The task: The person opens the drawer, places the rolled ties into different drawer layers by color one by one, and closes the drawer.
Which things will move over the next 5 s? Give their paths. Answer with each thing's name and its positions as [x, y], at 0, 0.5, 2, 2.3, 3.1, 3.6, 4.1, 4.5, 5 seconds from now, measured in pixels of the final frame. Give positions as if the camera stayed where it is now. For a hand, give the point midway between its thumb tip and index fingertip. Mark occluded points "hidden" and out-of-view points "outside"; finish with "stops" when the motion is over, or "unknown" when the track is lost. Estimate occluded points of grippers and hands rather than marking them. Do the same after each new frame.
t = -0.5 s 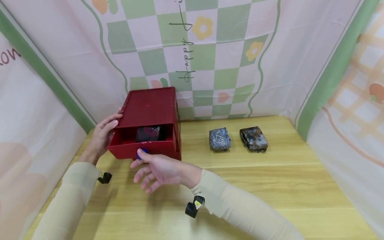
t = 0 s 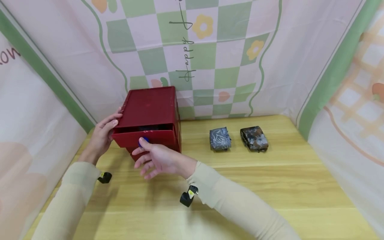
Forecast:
right hand: [143, 147] [145, 142] [147, 141] [153, 143] [158, 152] [155, 150] stops

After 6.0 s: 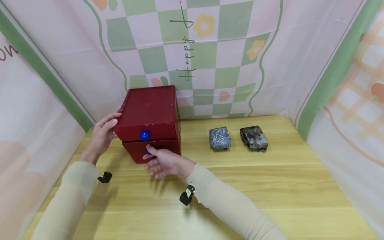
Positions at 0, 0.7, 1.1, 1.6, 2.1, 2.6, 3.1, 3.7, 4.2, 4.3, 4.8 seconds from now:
red drawer with blue knob: [148, 149] [148, 150] [148, 150] [149, 151] [149, 151] [148, 152] [149, 153] [148, 155] [148, 157] [148, 158] [147, 161]
right hand: [153, 153] [153, 154] [153, 155] [152, 156] [151, 158] [151, 160] [151, 163] [150, 167] [149, 174] [149, 175] [149, 182]

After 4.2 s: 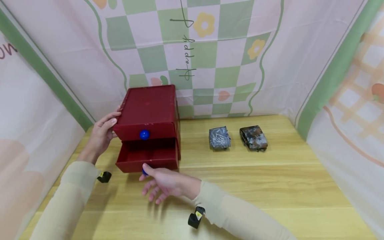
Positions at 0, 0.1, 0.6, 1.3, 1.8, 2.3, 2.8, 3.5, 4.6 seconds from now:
red drawer with blue knob: [148, 157] [148, 157] [147, 161] [146, 165] stops
right hand: [148, 173] [148, 175] [148, 182] [147, 192] [146, 192] [147, 189] [147, 190] [147, 209] [206, 169]

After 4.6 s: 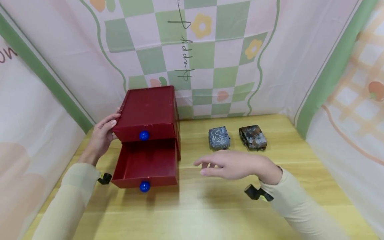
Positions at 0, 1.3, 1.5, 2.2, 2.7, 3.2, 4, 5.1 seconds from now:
right hand: [205, 169] [267, 122] [266, 123] [263, 129] stops

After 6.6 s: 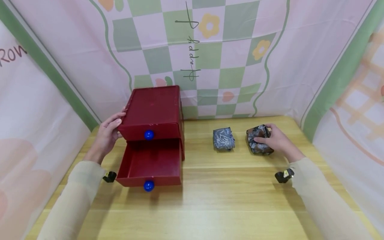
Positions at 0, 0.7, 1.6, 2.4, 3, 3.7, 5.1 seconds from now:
brown and gray floral rolled tie: [260, 140] [256, 138] [248, 137] [236, 139] [222, 141] [210, 144] [183, 148]
right hand: [268, 131] [265, 128] [255, 128] [243, 129] [229, 133] [217, 135] [190, 136]

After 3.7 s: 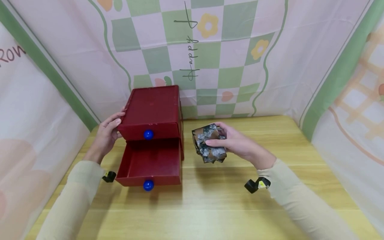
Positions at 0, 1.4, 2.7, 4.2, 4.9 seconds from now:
brown and gray floral rolled tie: [209, 143] [182, 148] [152, 156] [148, 158] [150, 158]
right hand: [216, 134] [189, 135] [161, 144] [158, 149] [161, 148]

